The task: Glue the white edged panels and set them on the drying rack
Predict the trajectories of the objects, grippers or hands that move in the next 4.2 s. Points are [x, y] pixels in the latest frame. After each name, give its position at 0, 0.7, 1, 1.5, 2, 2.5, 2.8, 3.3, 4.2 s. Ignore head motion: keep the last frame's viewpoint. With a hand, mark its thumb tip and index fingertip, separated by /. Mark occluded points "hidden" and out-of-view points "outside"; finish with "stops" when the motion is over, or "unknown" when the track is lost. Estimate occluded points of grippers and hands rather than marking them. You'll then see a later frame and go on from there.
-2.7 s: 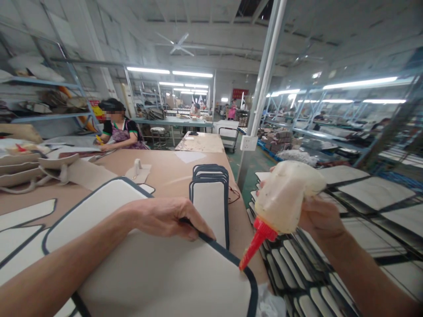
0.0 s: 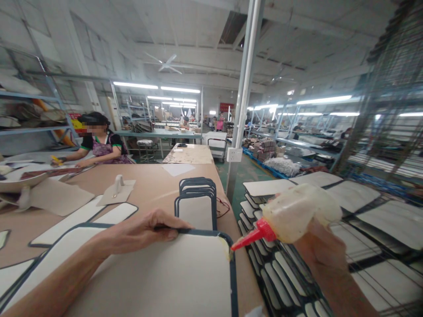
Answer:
translucent glue bottle with red nozzle: [295, 214] [294, 227] [299, 231] [301, 235] [304, 231] [295, 221] [293, 221] [295, 231] [292, 246]
white panel with dark edging: [152, 282] [156, 285] [159, 286] [155, 285] [168, 258] [187, 247] [196, 247] [200, 256] [192, 243]
left hand: [182, 238]/[196, 240] [178, 236]/[193, 231] [185, 234]/[199, 231] [181, 226]/[191, 218] [177, 214]/[184, 204] [187, 214]/[188, 201] [193, 213]/[192, 201] [197, 213]/[196, 214] [182, 201]/[182, 201]
right hand: [306, 214]/[299, 193] [304, 226]/[291, 200] [309, 233]/[297, 202] [311, 234]/[293, 207] [309, 235]/[322, 210] [295, 225]/[313, 207] [298, 223]/[311, 203] [300, 233]/[301, 208] [303, 250]/[282, 221]

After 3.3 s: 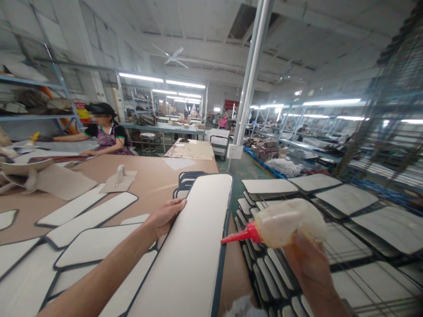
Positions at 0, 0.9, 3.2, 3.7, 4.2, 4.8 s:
translucent glue bottle with red nozzle: [286, 224] [281, 237] [215, 229] [242, 223] [255, 235] [292, 197]
white panel with dark edging: [194, 242] [188, 231] [186, 201] [207, 201] [184, 220] [169, 229]
left hand: [193, 203]/[192, 204] [180, 191]/[180, 192] [165, 211]/[169, 206] [182, 229]/[181, 212] [185, 194]/[191, 182] [166, 204]/[178, 192]
right hand: [289, 225]/[293, 203] [290, 240]/[274, 214] [227, 224]/[222, 217] [255, 219]/[244, 212] [271, 227]/[258, 222] [301, 199]/[301, 180]

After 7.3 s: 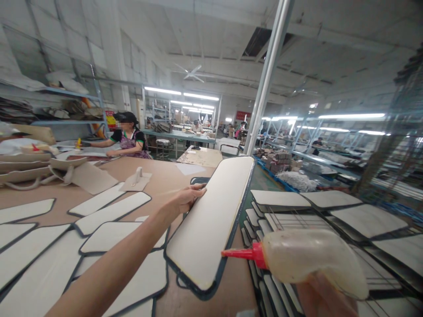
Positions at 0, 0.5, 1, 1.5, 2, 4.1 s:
translucent glue bottle with red nozzle: [309, 258] [308, 236] [307, 216] [333, 242] [351, 236] outside
white panel with dark edging: [215, 216] [211, 205] [226, 238] [242, 243] [241, 234] [285, 261]
left hand: [211, 191]/[211, 184] [205, 185]/[204, 179] [222, 214]/[225, 202] [240, 224]/[239, 209] [239, 216]/[243, 205] [273, 246]/[288, 231]

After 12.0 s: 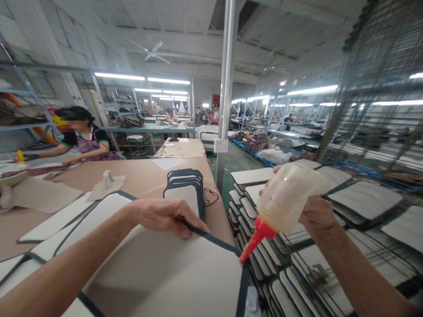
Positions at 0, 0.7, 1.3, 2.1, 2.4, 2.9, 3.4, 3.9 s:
translucent glue bottle with red nozzle: [286, 198] [283, 197] [282, 206] [292, 211] [289, 210] [285, 207] [291, 214] [295, 222]
white panel with dark edging: [165, 273] [155, 259] [150, 249] [168, 234] [177, 229] [192, 224] [199, 226] [204, 225]
left hand: [196, 240]/[212, 241] [182, 215]/[199, 211] [177, 206]/[192, 202] [176, 198]/[188, 190] [182, 198]/[190, 188] [191, 197]/[193, 187] [201, 191]/[203, 183] [204, 184]/[208, 178]
right hand: [301, 198]/[279, 169] [290, 197]/[288, 176] [286, 206]/[283, 179] [291, 213]/[306, 194] [290, 211]/[306, 196] [288, 207]/[302, 193] [295, 214]/[300, 201] [302, 223]/[306, 202]

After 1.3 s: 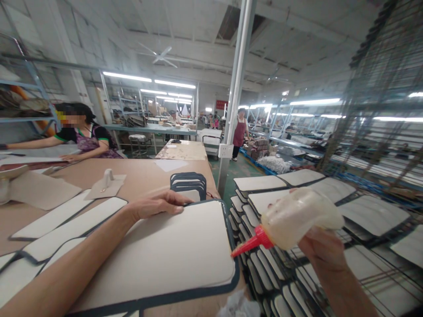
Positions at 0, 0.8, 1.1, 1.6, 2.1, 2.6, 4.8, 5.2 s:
translucent glue bottle with red nozzle: [296, 219] [307, 225] [303, 224] [299, 220] [305, 228] [310, 237] [309, 264] [318, 242]
white panel with dark edging: [155, 257] [173, 241] [182, 236] [197, 232] [204, 234] [208, 233] [224, 192] [217, 181]
left hand: [185, 212]/[199, 208] [183, 204]/[194, 195] [188, 203]/[196, 193] [197, 202]/[199, 192] [207, 197]/[209, 189] [211, 190]/[214, 183] [203, 171]/[206, 171] [194, 171]/[194, 167]
right hand: [303, 220]/[296, 191] [307, 228]/[321, 208] [305, 225]/[321, 210] [303, 221]/[316, 206] [311, 229]/[314, 215] [319, 240]/[321, 216] [307, 268]/[328, 263] [329, 243]/[324, 232]

